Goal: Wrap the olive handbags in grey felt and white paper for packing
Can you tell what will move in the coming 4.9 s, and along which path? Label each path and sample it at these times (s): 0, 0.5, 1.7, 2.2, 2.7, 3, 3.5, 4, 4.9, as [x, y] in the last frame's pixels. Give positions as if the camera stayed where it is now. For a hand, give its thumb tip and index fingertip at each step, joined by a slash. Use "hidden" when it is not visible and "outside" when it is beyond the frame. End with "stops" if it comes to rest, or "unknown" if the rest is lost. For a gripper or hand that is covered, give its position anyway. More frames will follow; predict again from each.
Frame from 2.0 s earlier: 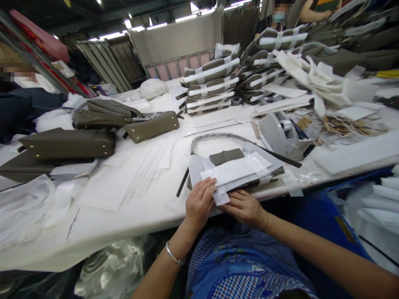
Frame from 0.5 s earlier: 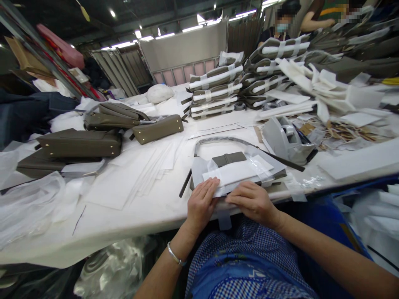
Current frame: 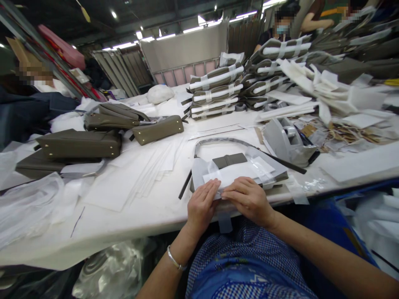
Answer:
strip of clear tape: [225, 223] [225, 223] [227, 225] [225, 221] [225, 221] [225, 221] [229, 226] [226, 195] [221, 184]
left hand: [219, 197]/[219, 182] [212, 200]/[221, 184] [215, 196]/[222, 185] [216, 196]/[222, 185] [221, 202]/[223, 186] [219, 197]/[224, 188] stops
right hand: [227, 194]/[222, 196] [230, 200]/[223, 201] [234, 222]/[222, 223] [236, 213]/[231, 202] [232, 196]/[224, 194] [240, 212]/[227, 208] [229, 217]/[220, 217] [229, 190]/[224, 193] [217, 178]/[218, 179]

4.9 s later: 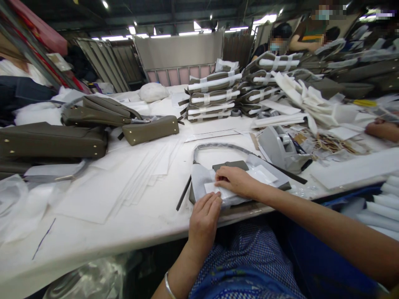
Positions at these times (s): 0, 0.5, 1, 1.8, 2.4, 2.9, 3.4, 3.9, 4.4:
strip of clear tape: hidden hidden [298, 146] [316, 176] [221, 191] [217, 195] [217, 193] stops
right hand: [216, 184]/[218, 185] [294, 142]/[294, 146] [298, 137]/[298, 139] [319, 173]/[315, 172] [233, 197]/[236, 196] [220, 194]/[221, 191] [216, 187]/[216, 179] [209, 169]/[206, 162] [208, 178]/[204, 168]

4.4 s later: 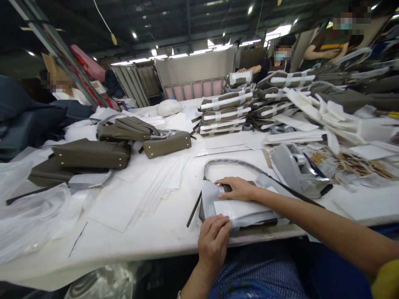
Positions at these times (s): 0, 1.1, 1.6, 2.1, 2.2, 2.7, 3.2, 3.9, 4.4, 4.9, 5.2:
olive handbag wrapped in felt and paper: [244, 204] hidden hidden [228, 184] stops
hang tag with string: hidden hidden hidden hidden hidden [310, 162] [320, 161] [300, 154] [227, 174] [217, 191] [216, 208]
right hand: [219, 195]/[215, 183] [281, 156]/[273, 149] [339, 164]/[342, 163] [358, 137]/[351, 141] [354, 135]/[344, 139] [326, 158]/[311, 162] [336, 160]/[320, 165] [290, 184]/[278, 173] [226, 168]/[223, 170] [209, 180]/[205, 172] [208, 191]/[206, 170]

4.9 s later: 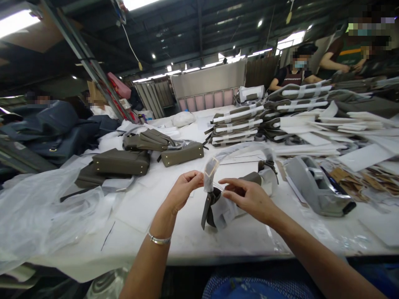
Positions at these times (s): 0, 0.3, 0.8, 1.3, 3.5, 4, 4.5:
hang tag with string: [229, 202] [228, 218] [218, 214] [212, 202] hidden hidden hidden
coiled strap in translucent wrap: hidden hidden hidden hidden [363, 138] [336, 141] [295, 147]
left hand: [205, 174]/[206, 181] [197, 180]/[200, 186] [186, 197]/[192, 195] [198, 213]/[205, 191] unknown
right hand: [222, 192]/[219, 184] [221, 201]/[219, 182] [222, 214]/[216, 201] [218, 204]/[205, 196] [333, 147]/[336, 148] unknown

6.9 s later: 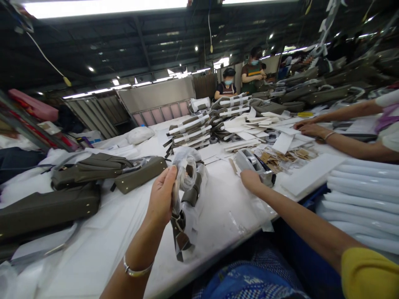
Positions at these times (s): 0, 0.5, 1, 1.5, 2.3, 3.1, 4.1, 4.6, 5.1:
olive handbag wrapped in felt and paper: [189, 208] [193, 207] [194, 208] [193, 204] [201, 209] [205, 209] [200, 214] [205, 211] [206, 208]
coiled strap in translucent wrap: [186, 169] [194, 167] [195, 169] [190, 165] [209, 164] [217, 164] [212, 165] [216, 163] [215, 163]
narrow paper band: [233, 166] [228, 165] [223, 163] [226, 156] [205, 171] [196, 159] [207, 167] stops
left hand: [177, 168]/[183, 172] [187, 167]/[192, 175] [186, 166]/[190, 175] [179, 165]/[183, 171] [200, 168]/[202, 176] [207, 178]/[206, 159] [202, 169]/[202, 160] [203, 178]/[206, 160] [198, 184]/[196, 163]

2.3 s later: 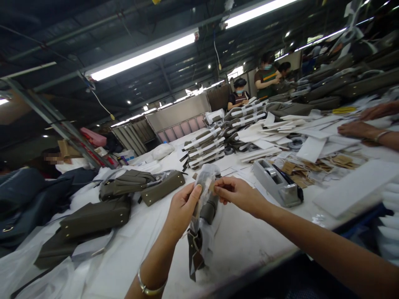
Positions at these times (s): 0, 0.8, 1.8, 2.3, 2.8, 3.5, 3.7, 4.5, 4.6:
olive handbag wrapped in felt and paper: [203, 226] [206, 226] [200, 231] [205, 228] [208, 226] [209, 216] [210, 215] stops
narrow paper band: [209, 188] [198, 177] [207, 185] [206, 186] [205, 186] [201, 187] [203, 186] [203, 184] [206, 185]
small piece of clear tape: hidden hidden hidden hidden hidden hidden hidden [273, 194] [250, 190]
left hand: [201, 186]/[206, 192] [209, 195]/[209, 176] [202, 187]/[204, 178] [204, 195]/[206, 178] [201, 201]/[199, 180] [203, 191]/[194, 181] [205, 190]/[197, 180] [205, 187]/[197, 178] [207, 188]/[200, 180]
right hand: [214, 189]/[214, 192] [214, 177]/[207, 185] [214, 189]/[209, 185] [204, 188]/[211, 191] [207, 189]/[210, 191] [267, 177]/[268, 176] [281, 178]/[283, 184] [274, 193]/[273, 195] [257, 192]/[255, 195]

